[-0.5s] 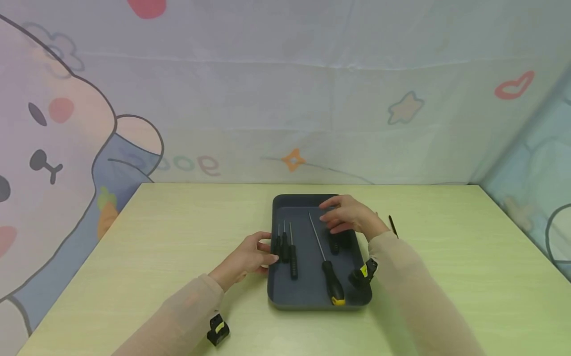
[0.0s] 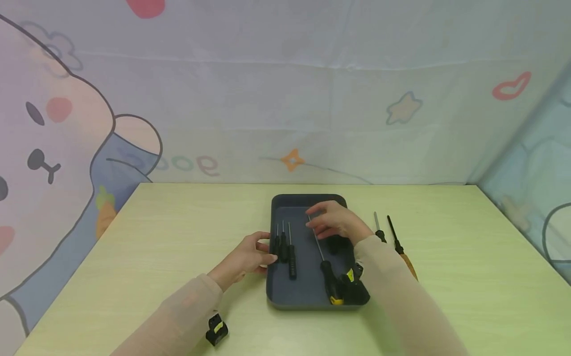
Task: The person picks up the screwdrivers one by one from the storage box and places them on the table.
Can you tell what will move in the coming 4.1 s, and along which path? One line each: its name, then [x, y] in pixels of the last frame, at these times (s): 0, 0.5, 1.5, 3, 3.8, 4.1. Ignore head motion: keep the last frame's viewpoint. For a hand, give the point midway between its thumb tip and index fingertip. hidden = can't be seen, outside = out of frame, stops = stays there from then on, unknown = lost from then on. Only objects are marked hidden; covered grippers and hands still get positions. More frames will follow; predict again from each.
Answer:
right hand: [304, 217] [293, 224] [286, 233] [290, 239] [291, 237] [291, 234]

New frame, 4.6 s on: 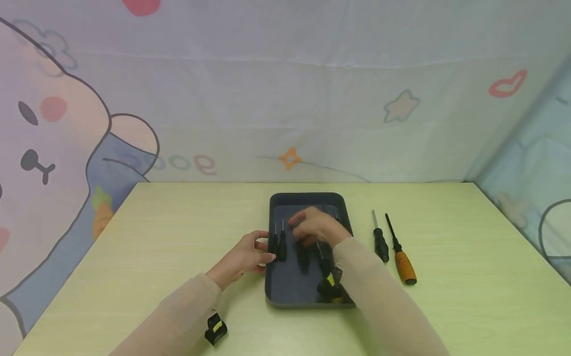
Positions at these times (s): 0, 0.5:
black screwdriver with long slim handle: [301, 244] [303, 231]
right hand: [290, 228] [295, 215]

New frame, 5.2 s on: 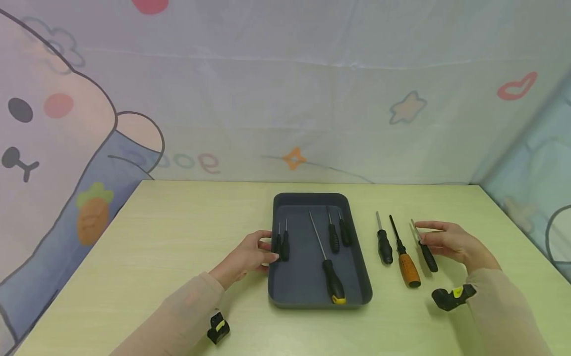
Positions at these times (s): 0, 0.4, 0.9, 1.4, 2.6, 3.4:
right hand: [402, 229] [407, 232] [408, 233] [409, 230] [377, 209] [356, 205]

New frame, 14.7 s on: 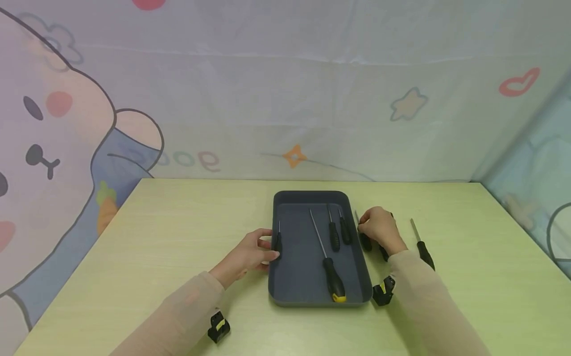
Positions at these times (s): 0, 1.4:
right hand: [354, 222] [357, 209]

